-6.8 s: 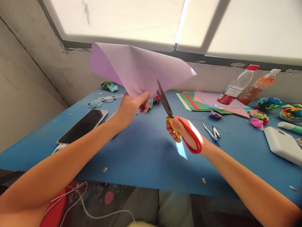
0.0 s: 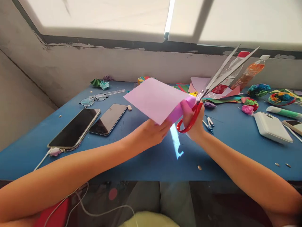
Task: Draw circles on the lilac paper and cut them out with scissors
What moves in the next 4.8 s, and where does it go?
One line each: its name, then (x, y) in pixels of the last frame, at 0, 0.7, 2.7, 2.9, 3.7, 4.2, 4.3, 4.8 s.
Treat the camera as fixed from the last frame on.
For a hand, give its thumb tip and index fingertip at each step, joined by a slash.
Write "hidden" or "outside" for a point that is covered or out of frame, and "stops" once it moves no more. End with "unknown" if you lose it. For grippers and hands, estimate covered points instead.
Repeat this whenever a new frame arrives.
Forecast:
lilac paper sheet with drawn circles: (159, 101) (168, 94) (161, 97) (156, 97) (138, 76) (120, 79) (121, 79) (139, 74)
red and yellow handled scissors: (199, 98) (194, 100) (194, 100) (190, 100) (171, 104) (162, 107) stops
left hand: (157, 130)/(176, 131) (172, 156)/(188, 180) (162, 124)/(175, 126) (163, 124)/(172, 126) (137, 84)/(134, 91) (128, 75)/(128, 78) (130, 76)/(130, 78) (137, 83)/(141, 85)

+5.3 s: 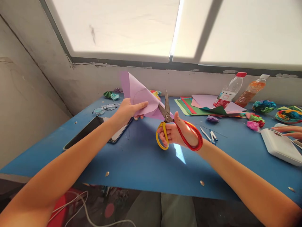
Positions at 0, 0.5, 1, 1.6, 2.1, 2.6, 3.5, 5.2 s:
lilac paper sheet with drawn circles: (144, 98) (152, 103) (152, 102) (154, 104) (155, 104) (155, 103) (168, 102) (150, 106)
red and yellow handled scissors: (168, 119) (169, 119) (169, 118) (169, 118) (169, 119) (169, 118) (174, 115) hidden
left hand: (150, 104)/(146, 106) (157, 113)/(152, 113) (157, 113)/(152, 111) (157, 114)/(152, 113) (157, 114)/(152, 113) (157, 114)/(152, 114) (168, 125)/(165, 120) (147, 112)/(148, 111)
right hand: (172, 113)/(161, 133) (176, 111)/(162, 133) (177, 111)/(163, 132) (180, 111)/(165, 133) (179, 109)/(164, 133) (173, 114)/(166, 133) (176, 113)/(171, 129) unknown

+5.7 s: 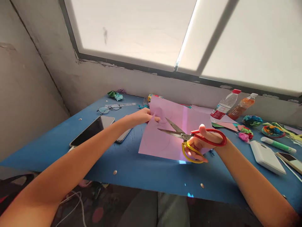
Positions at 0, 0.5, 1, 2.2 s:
lilac paper sheet with drawn circles: (171, 129) (166, 128) (166, 107) (168, 115)
red and yellow handled scissors: (184, 136) (181, 132) (174, 128) (178, 131)
left hand: (163, 122)/(161, 123) (160, 121)/(161, 121) (158, 109)/(158, 112) (174, 117)/(165, 130)
right hand: (190, 127)/(205, 139) (190, 124)/(194, 150) (184, 122)/(173, 146) (194, 132)/(165, 142)

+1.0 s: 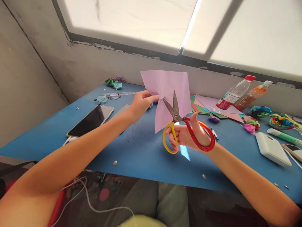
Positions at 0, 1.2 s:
lilac paper sheet with drawn circles: (168, 95) (171, 104)
left hand: (159, 97)/(160, 100) (177, 105)/(167, 120)
right hand: (189, 111)/(176, 138) (200, 123)/(166, 133)

